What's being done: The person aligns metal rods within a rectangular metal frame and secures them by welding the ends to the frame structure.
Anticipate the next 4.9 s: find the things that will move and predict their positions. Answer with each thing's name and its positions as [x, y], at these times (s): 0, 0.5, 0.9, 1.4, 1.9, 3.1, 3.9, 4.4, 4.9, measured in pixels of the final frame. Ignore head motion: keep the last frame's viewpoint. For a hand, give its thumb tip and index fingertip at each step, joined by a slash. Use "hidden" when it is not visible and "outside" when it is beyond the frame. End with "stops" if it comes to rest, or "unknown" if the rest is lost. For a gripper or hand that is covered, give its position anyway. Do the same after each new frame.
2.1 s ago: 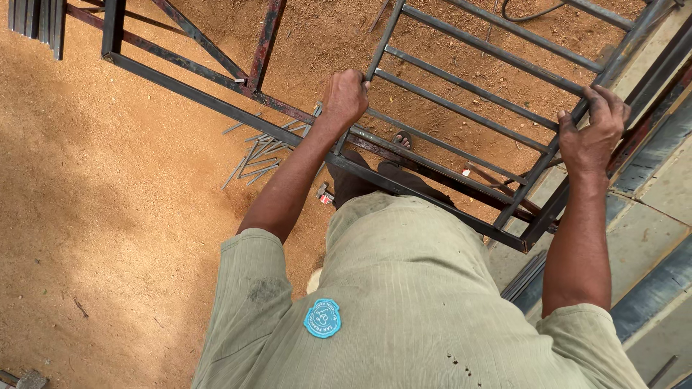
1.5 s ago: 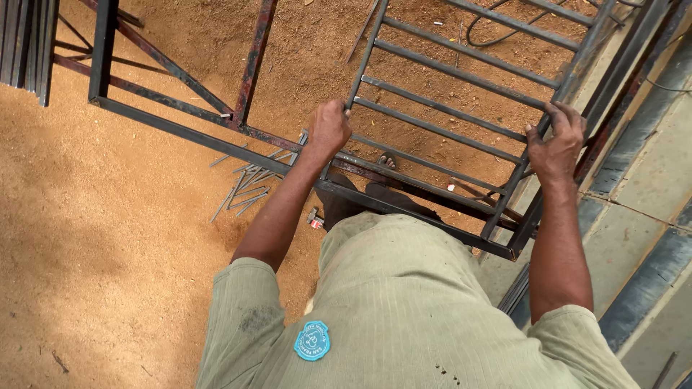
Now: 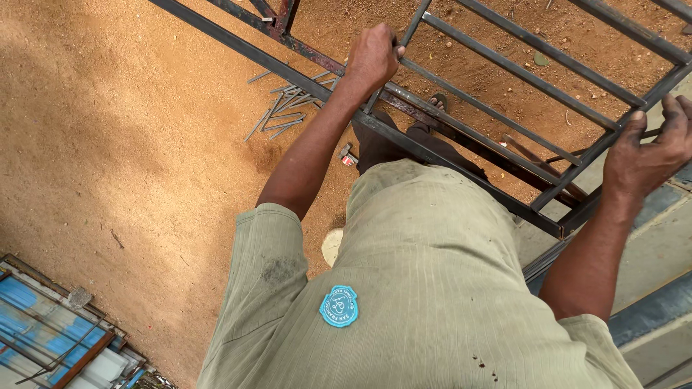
left hand: [401, 47]/[392, 51] [379, 72]/[384, 67] [371, 78]/[382, 71] [373, 79]/[379, 81] outside outside outside outside outside
right hand: [637, 130]/[662, 106] [633, 141]/[655, 123] [629, 131]/[650, 110] [583, 113]/[596, 90] [516, 104]/[526, 83] [468, 97]/[485, 79] [668, 26]/[664, 26] [689, 25]/[682, 27] [689, 37]/[684, 35]

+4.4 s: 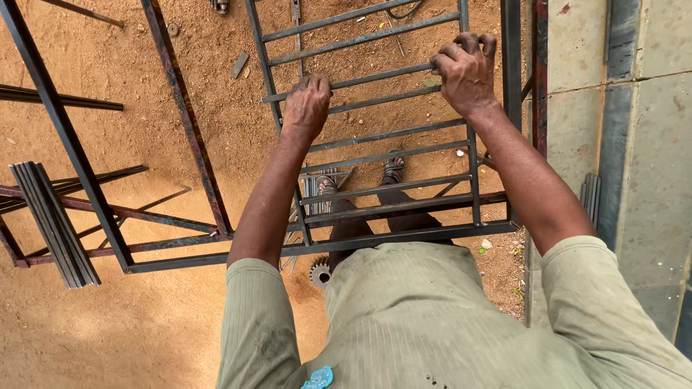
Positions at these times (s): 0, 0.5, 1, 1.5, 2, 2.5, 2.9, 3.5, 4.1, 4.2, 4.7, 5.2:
square metal rod: [362, 80] [371, 81] [374, 79] [370, 80] [369, 77] [377, 78] [376, 76] [369, 77] [364, 79] stops
short metal spacer piece: hidden hidden hidden hidden hidden hidden hidden [586, 125] [562, 264] [569, 276] [654, 279] outside
left hand: [315, 92]/[318, 86] [327, 90]/[329, 86] [330, 86]/[333, 81] [307, 92]/[314, 87] [303, 91]/[312, 81] [294, 95]/[307, 78] [296, 91]/[307, 76] [301, 127]/[290, 104] [294, 215]/[282, 202] [297, 224]/[287, 213] [427, 228]/[420, 222] [439, 225]/[429, 222]
right hand: [440, 62]/[438, 64] [451, 62]/[449, 62] [457, 63]/[454, 61] [457, 59]/[453, 61] [461, 52]/[456, 58] [460, 56]/[452, 36] [462, 56]/[451, 34] [566, 133]/[585, 112] [549, 257]/[567, 244] [556, 266]/[576, 254] [638, 266]/[658, 254] outside

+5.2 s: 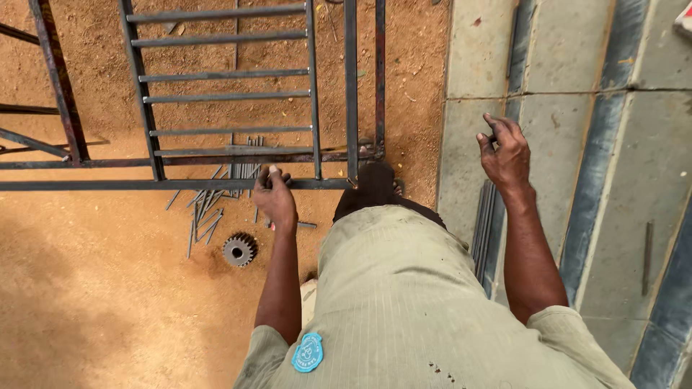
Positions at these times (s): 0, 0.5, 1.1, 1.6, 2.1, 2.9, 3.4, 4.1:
short metal spacer piece: [492, 138] outside hidden hidden hidden hidden hidden hidden
left hand: [272, 169]/[269, 168] [259, 172]/[264, 172] [344, 198]/[342, 206] [343, 198]/[339, 205] [344, 233]/[337, 238] [284, 198]/[282, 204] [233, 155]/[233, 170] [204, 147]/[205, 156]
right hand: [479, 139]/[486, 117] outside outside outside outside outside [408, 16]/[414, 9] [404, 44]/[419, 31]

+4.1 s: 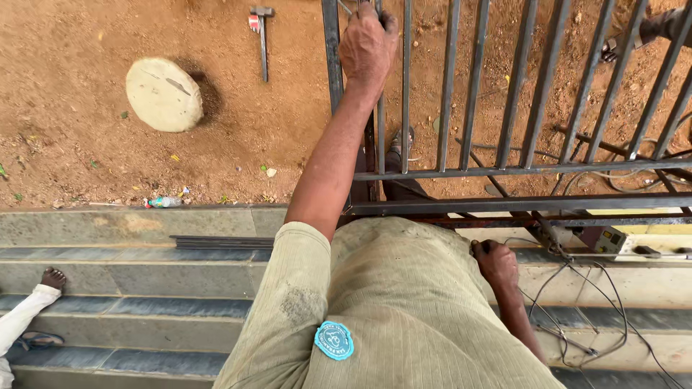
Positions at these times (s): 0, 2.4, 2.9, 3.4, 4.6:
welding electrode holder: [541, 232] [561, 277] [522, 278] [508, 274] [494, 271]
right hand: [473, 242]/[481, 248] [555, 278]/[563, 266] [516, 292]/[532, 269] [502, 283]/[519, 261] [489, 279]/[505, 256]

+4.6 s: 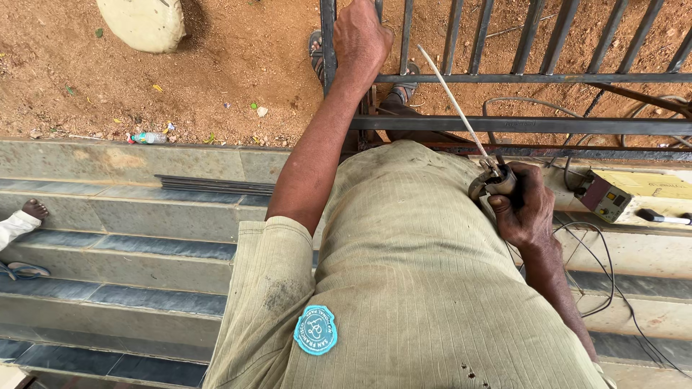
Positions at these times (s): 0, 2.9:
welding electrode holder: [495, 182] [476, 172]
right hand: [487, 192]/[510, 168] [457, 193]/[476, 149]

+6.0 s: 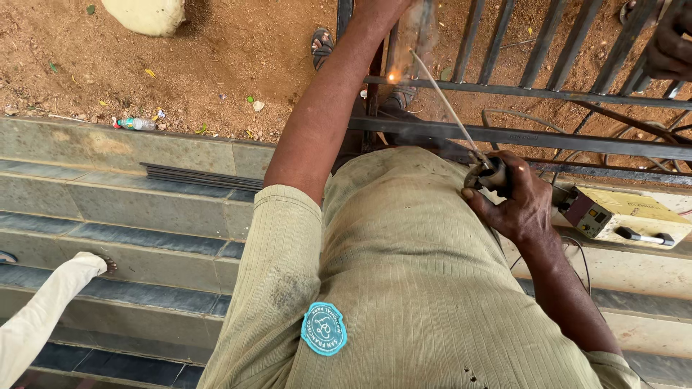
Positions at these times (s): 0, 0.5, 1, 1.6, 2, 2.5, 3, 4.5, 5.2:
welding electrode holder: [489, 174] [539, 182] [543, 182] [554, 162] [561, 159] [574, 150] [570, 144] [571, 152] [578, 141]
right hand: [463, 191]/[496, 152] [497, 179]/[554, 167] [500, 179]/[562, 161] [508, 165]/[573, 140] [512, 165]/[578, 135] [521, 161]/[587, 133] [517, 154]/[585, 123] [521, 158]/[586, 137] [526, 149]/[592, 128]

